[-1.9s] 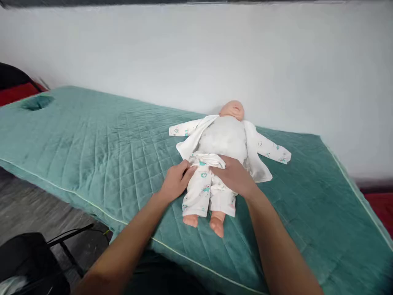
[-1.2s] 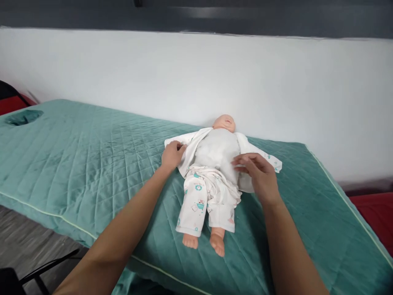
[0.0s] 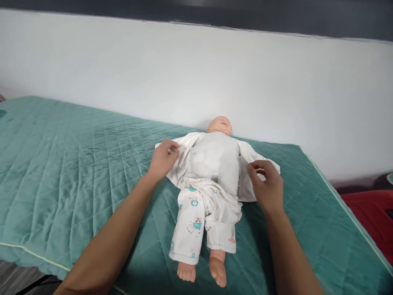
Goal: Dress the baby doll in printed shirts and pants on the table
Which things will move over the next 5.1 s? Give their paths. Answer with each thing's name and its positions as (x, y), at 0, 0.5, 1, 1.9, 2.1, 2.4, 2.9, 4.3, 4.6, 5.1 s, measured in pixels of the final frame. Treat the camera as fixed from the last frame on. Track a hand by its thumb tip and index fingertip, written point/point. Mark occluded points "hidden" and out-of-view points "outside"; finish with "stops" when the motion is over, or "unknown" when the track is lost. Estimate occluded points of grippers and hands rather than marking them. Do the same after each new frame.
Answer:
printed baby pants: (207, 211) (206, 215) (206, 215) (207, 206) (209, 199) stops
printed baby shirt: (247, 166) (248, 157) stops
left hand: (177, 153)/(179, 150) (194, 194)/(195, 189) (190, 200)/(198, 194) (199, 168)/(195, 169) (195, 159)/(191, 161) (186, 152)/(184, 155) (188, 155)/(186, 158) (191, 169)/(196, 164) (192, 173)/(201, 168) (189, 172)/(193, 163)
right hand: (249, 166)/(248, 166) (211, 193)/(219, 198) (217, 213)/(229, 211) (226, 180)/(232, 189) (238, 170)/(239, 182) (243, 170)/(243, 167) (235, 165)/(238, 162) (237, 169)/(234, 166) (238, 171)/(234, 171) (236, 175)/(238, 172)

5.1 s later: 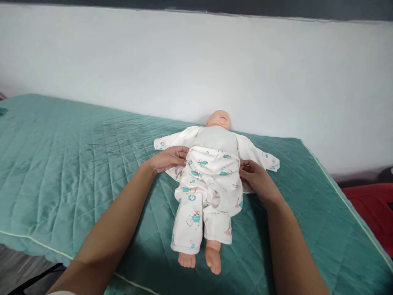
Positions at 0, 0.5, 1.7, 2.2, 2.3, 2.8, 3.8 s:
left hand: (187, 165)/(191, 157) (188, 172)/(192, 174) (189, 164)/(193, 161) (197, 167)/(201, 158) (199, 166)/(202, 157) (200, 156)/(203, 155) (191, 160)/(196, 157)
right hand: (235, 168)/(237, 166) (237, 165)/(239, 167) (232, 167)/(232, 168) (229, 172)/(230, 162) (228, 171)/(230, 162) (232, 164)/(230, 160) (233, 176)/(233, 178)

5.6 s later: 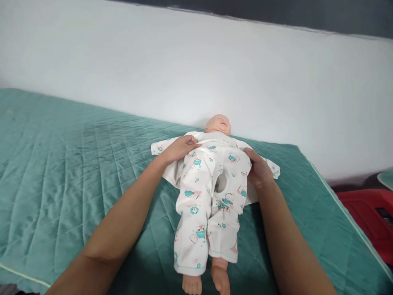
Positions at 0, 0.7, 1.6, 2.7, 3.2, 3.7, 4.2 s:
left hand: (202, 144)/(196, 147) (188, 164)/(193, 160) (190, 155)/(192, 157) (197, 160)/(203, 158) (196, 163)/(201, 162) (203, 158)/(207, 155) (203, 154)/(205, 153)
right hand: (243, 149)/(245, 154) (240, 171)/(238, 165) (238, 161)/(235, 160) (233, 168)/(231, 159) (229, 172)/(226, 163) (227, 167)/(225, 161) (226, 164)/(224, 163)

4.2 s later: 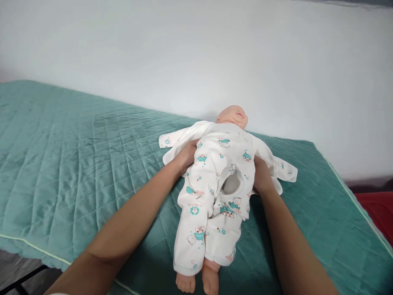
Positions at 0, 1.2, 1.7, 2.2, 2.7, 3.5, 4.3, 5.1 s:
printed baby pants: (217, 195) (216, 190) (216, 188) (216, 189) (214, 192) (215, 180) (216, 179) (217, 191)
left hand: (213, 147)/(214, 146) (206, 146)/(209, 149) (201, 135)/(204, 134) (214, 132)/(211, 138) (216, 130)/(208, 134) unknown
right hand: (236, 159)/(234, 157) (237, 158)/(237, 153) (253, 150)/(253, 148) (241, 143)/(241, 141) (238, 136)/(238, 144) (243, 141)/(236, 134) (226, 250)/(231, 236) (243, 280)/(237, 278)

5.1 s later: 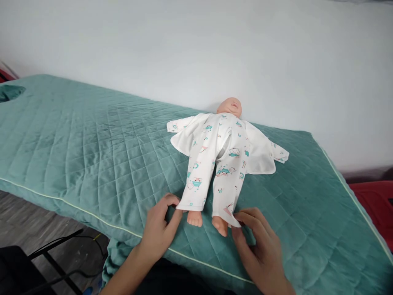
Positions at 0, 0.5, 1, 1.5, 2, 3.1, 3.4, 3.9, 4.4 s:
printed baby pants: (218, 162) (218, 161) (218, 161) (219, 164) (219, 166) (220, 168) (219, 168) (222, 171) (241, 176)
left hand: (180, 206)/(182, 205) (190, 210)/(191, 212) (177, 211)/(178, 213) (186, 208)/(188, 195) (196, 221)/(204, 210) (182, 225)/(193, 215) (187, 212)/(185, 200) (179, 219)/(181, 220) (190, 165)/(194, 155)
right hand: (237, 225)/(232, 221) (201, 211)/(200, 208) (200, 218)/(195, 226) (228, 226)/(228, 215) (227, 219)/(225, 216) (236, 242)/(236, 236) (212, 220)/(204, 213) (207, 225)/(201, 228) (245, 174)/(236, 167)

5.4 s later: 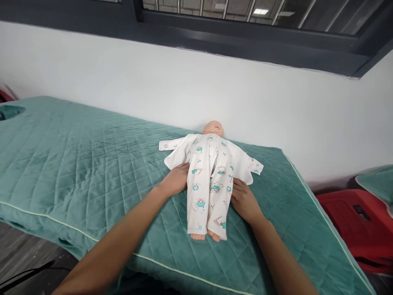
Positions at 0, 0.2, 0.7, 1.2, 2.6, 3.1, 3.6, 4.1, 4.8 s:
printed baby shirt: (241, 162) (241, 162) (241, 165) (242, 162) (214, 157) stops
left hand: (194, 178)/(199, 174) (184, 184)/(195, 183) (173, 166)/(177, 163) unknown
right hand: (228, 190)/(219, 190) (228, 192)/(218, 191) (243, 184)/(240, 178) (254, 159)/(255, 162) (218, 135)/(218, 139) (217, 133)/(214, 133) (215, 134)/(214, 134) (214, 138)/(214, 136) (219, 137)/(216, 138)

